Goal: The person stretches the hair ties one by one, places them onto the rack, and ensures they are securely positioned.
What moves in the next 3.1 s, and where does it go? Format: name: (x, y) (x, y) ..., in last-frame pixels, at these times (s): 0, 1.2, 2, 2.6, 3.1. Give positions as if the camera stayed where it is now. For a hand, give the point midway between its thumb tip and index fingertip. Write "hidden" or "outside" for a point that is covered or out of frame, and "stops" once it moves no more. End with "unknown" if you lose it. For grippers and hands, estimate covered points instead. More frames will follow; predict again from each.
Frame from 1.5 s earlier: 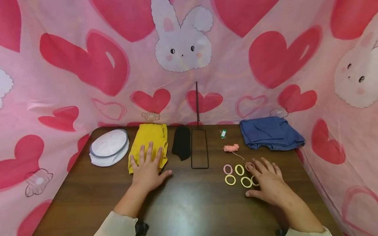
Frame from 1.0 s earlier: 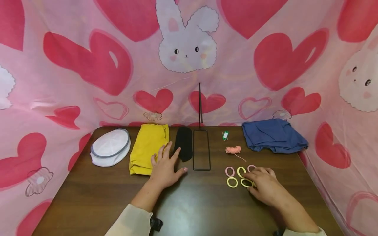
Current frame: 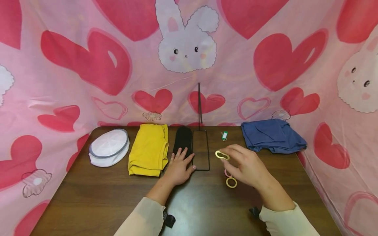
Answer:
yellow hair tie: (222, 155) (204, 124) (202, 108) (201, 95) (200, 88)
right hand: (222, 157) (203, 125) (201, 108) (201, 94) (200, 87)

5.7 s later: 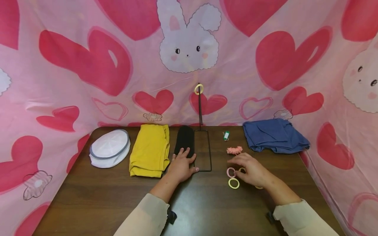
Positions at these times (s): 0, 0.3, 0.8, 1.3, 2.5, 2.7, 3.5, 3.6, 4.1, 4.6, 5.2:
pink hair tie: (231, 172) (231, 172) (231, 172) (227, 167) (212, 139) (210, 134) (204, 121) (204, 120) (203, 110) (203, 100) (200, 90)
right hand: (232, 169) (233, 172) (231, 172) (227, 168) (215, 141) (213, 136) (207, 124) (207, 123) (206, 112) (205, 101) (203, 91)

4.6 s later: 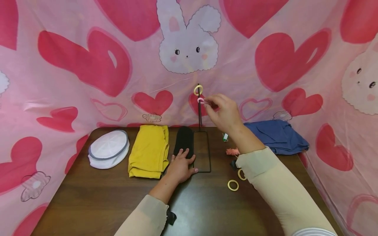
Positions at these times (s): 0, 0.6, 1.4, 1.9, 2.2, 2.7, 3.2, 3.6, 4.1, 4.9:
pink hair tie: (202, 101) (200, 91) stops
yellow hair tie: (242, 174) (242, 174) (242, 174) (242, 174) (242, 174) (242, 174) (242, 174) (242, 174) (242, 173) (234, 165)
right hand: (205, 102) (203, 92) (210, 110) (216, 126) (219, 135) (226, 152) (236, 165) (241, 174) (242, 173) (233, 165)

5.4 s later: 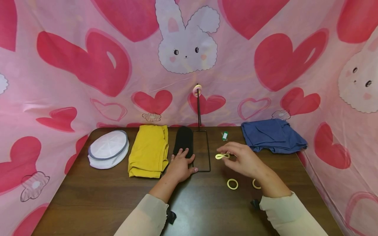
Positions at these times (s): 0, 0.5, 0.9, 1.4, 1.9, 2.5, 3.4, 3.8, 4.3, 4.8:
yellow hair tie: (222, 156) (212, 145) (208, 140) (206, 129) (206, 123) (205, 115) (202, 97) (200, 91) (197, 92) (197, 92)
right hand: (221, 157) (210, 147) (206, 141) (204, 129) (204, 124) (202, 115) (201, 96) (199, 91) (204, 93) (212, 106)

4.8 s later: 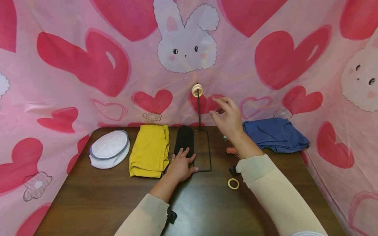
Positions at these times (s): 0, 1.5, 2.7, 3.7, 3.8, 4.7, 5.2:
pink hair tie: hidden (253, 170) (253, 170) (246, 165) (244, 164) (226, 154) (217, 144)
right hand: (212, 105) (240, 149) (253, 168) (246, 164) (244, 163) (227, 154) (217, 145)

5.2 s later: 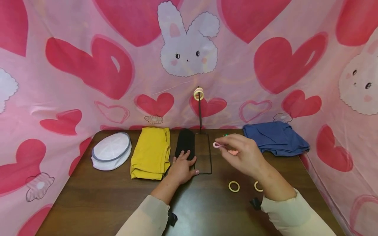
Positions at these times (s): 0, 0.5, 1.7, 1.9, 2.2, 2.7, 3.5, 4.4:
pink hair tie: (218, 145) (212, 138) (203, 126) (203, 124) (202, 118) (201, 109) (200, 97) (198, 95)
right hand: (218, 146) (212, 140) (203, 128) (203, 127) (203, 121) (203, 111) (202, 99) (206, 107)

